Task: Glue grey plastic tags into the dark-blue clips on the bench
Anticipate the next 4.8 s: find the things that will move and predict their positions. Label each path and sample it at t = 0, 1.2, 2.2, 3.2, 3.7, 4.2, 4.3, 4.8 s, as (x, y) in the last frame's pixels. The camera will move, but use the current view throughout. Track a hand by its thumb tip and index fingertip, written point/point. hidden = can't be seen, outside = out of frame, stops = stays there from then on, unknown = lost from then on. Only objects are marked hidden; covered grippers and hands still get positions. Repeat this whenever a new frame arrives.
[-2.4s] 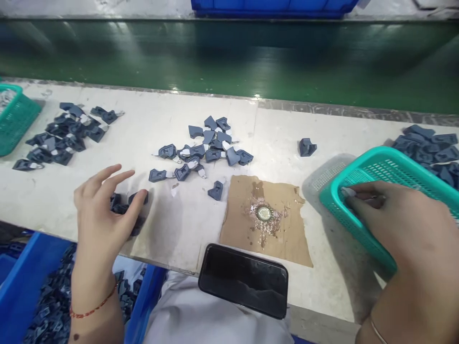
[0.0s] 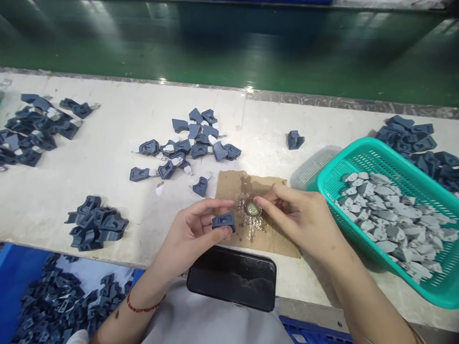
dark-blue clip: (224, 223) (232, 227) (232, 227) (211, 186) (183, 166) stops
grey plastic tag: (257, 201) (250, 218) (243, 220) (224, 181) (196, 169) stops
dark-blue clip: hidden hidden hidden hidden hidden (93, 209) (94, 208) (94, 191)
grey plastic tag: hidden hidden hidden hidden hidden hidden (343, 169) (282, 189)
left hand: (235, 225)/(233, 209) (237, 227)/(241, 237) (240, 225)/(242, 238) (214, 188)/(213, 177) (138, 187)/(133, 175) (114, 203)/(109, 194) (113, 203)/(108, 193) (101, 192)/(98, 186)
right hand: (257, 199)/(268, 214) (250, 207)/(251, 218) (245, 212)/(241, 219) (355, 182)/(345, 181) (354, 194)/(341, 192) unknown

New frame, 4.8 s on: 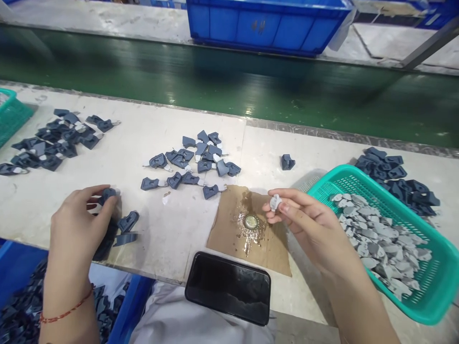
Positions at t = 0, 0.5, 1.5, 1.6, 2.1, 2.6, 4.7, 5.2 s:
dark-blue clip: (108, 196) (191, 212) (228, 231) (229, 233) (229, 232) (228, 234) (187, 194) (187, 194)
grey plastic tag: (275, 203) (263, 210) (261, 219) (254, 224) (241, 227) (237, 229) (198, 190) (198, 190)
left hand: (115, 197)/(112, 191) (195, 217)/(194, 203) (238, 239)/(236, 223) (238, 241)/(239, 224) (237, 239)/(245, 217) (236, 236)/(242, 220) (144, 227)/(141, 209) (134, 229)/(132, 225)
right hand: (276, 201)/(268, 197) (260, 207)/(263, 212) (261, 216)/(260, 218) (256, 219)/(256, 219) (245, 221)/(242, 225) (241, 224)/(237, 233) unknown

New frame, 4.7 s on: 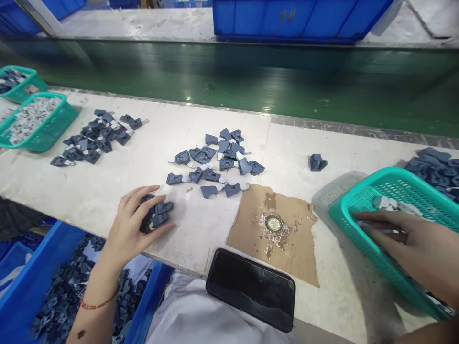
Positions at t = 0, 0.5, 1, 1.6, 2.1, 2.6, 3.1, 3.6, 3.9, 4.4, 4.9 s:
dark-blue clip: hidden (161, 216) (231, 220) (249, 224) (251, 225) (253, 229) (251, 229) (259, 235) (269, 243) (227, 190) (213, 176)
grey plastic tag: hidden (380, 205) (309, 212) (276, 221) (278, 220) (271, 224) (262, 226) (260, 217) (270, 224) (239, 184) (224, 178)
left hand: (168, 218)/(166, 202) (160, 220)/(159, 216) (235, 225)/(237, 216) (254, 229)/(261, 223) (253, 228)/(262, 227) (258, 231)/(262, 236) (257, 231)/(261, 238) (263, 226)/(269, 242) (277, 234)/(288, 248) (238, 195)/(235, 185) (163, 189)/(154, 176)

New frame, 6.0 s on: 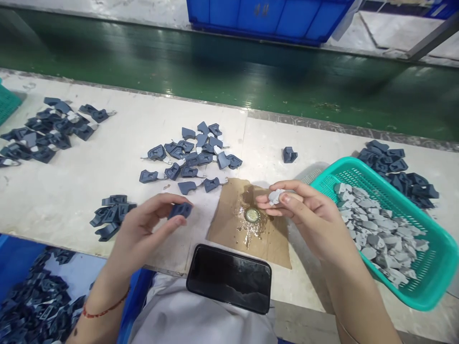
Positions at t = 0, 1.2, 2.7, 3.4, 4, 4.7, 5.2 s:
dark-blue clip: (181, 210) (226, 216) (226, 226) (235, 235) (225, 221) (172, 173) (172, 173)
grey plastic tag: (276, 197) (256, 212) (240, 222) (239, 219) (230, 208) (186, 172) (186, 172)
left hand: (184, 212)/(186, 204) (230, 218)/(238, 214) (237, 229)/(235, 221) (240, 227)/(244, 233) (233, 217)/(232, 215) (130, 199)/(119, 184) (134, 202)/(133, 194)
right hand: (276, 193)/(270, 192) (260, 211)/(254, 214) (244, 221)/(245, 229) (228, 232)/(228, 207) (235, 234)/(237, 197) (322, 210)/(316, 207) (326, 187)/(312, 183)

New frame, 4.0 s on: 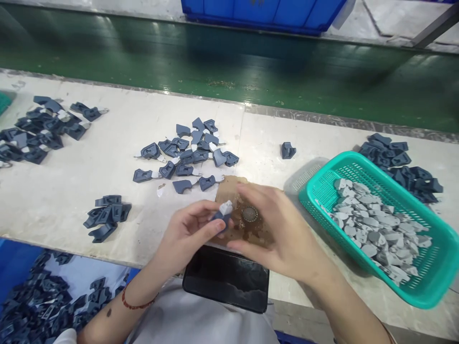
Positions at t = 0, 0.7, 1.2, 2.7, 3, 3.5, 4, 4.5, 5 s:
dark-blue clip: (221, 221) (166, 171) stops
grey plastic tag: (226, 207) (180, 171) stops
dark-blue clip: hidden hidden (120, 201) (227, 217) (226, 218) (225, 221) stops
grey plastic tag: hidden hidden (326, 189) (250, 210) (246, 212) (257, 210) (250, 217) (243, 220) (238, 220)
left hand: (227, 217)/(227, 215) (124, 199)/(112, 184) (129, 203)/(127, 194) (233, 223)/(232, 211) (233, 227)/(236, 212) (231, 228)/(219, 221) (227, 230)/(231, 217) (230, 230)/(233, 219) (230, 232)/(236, 215)
right hand: (230, 235)/(232, 196) (321, 207)/(315, 204) (325, 183)/(311, 180) (249, 211)/(251, 219) (248, 211)/(254, 224) (257, 200)/(265, 213) (251, 211)/(254, 219) (242, 216)/(248, 223) (237, 219)/(242, 224)

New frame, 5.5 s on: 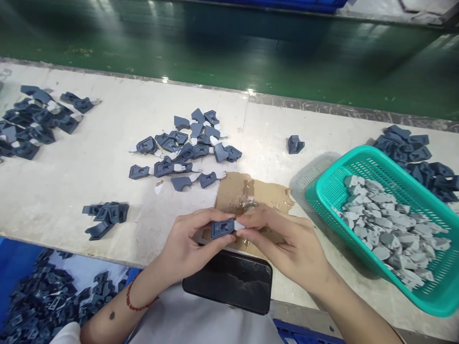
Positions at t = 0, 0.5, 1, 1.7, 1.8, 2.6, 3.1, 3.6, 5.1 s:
dark-blue clip: (222, 228) (202, 212) (142, 163) (142, 163) (142, 163) (142, 163) (142, 163) (142, 163) hidden
grey plastic tag: (239, 226) (222, 206) (156, 157) (156, 157) (156, 157) (156, 157) (156, 157) (156, 157) hidden
dark-blue clip: hidden hidden hidden (110, 203) (136, 207) (224, 217) (225, 218) (220, 219) (196, 181)
grey plastic tag: hidden hidden hidden (346, 196) (327, 200) (259, 206) (255, 209) (259, 212) (215, 177)
left hand: (234, 235)/(233, 222) (213, 216)/(216, 201) (131, 202)/(116, 181) (130, 204)/(113, 183) (157, 207)/(148, 194) (229, 222)/(230, 209) (229, 221)/(230, 210) (230, 226)/(223, 217) (204, 193)/(203, 174)
right hand: (242, 230)/(240, 232) (301, 201)/(287, 207) (332, 209)/(322, 206) (347, 188)/(343, 179) (331, 191)/(316, 184) (259, 207)/(257, 210) (256, 210)/(253, 215) (256, 215)/(255, 209) (326, 197)/(323, 203)

